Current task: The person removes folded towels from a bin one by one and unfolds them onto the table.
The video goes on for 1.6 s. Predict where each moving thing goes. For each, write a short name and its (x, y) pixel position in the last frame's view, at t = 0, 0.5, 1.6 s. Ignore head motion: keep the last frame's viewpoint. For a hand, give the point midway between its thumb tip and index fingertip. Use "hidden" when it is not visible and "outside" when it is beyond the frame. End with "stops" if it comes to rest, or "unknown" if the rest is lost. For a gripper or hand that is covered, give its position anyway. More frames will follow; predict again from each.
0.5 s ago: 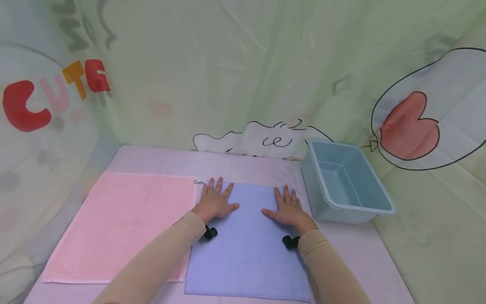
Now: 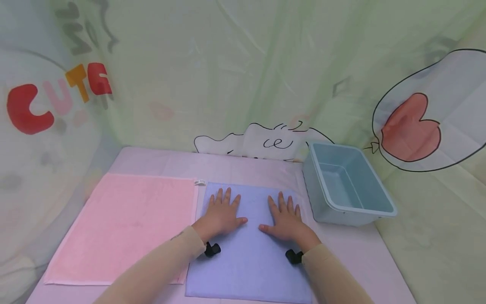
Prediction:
left hand: (254, 206) (261, 252) (252, 273)
right hand: (276, 212) (264, 252) (279, 264)

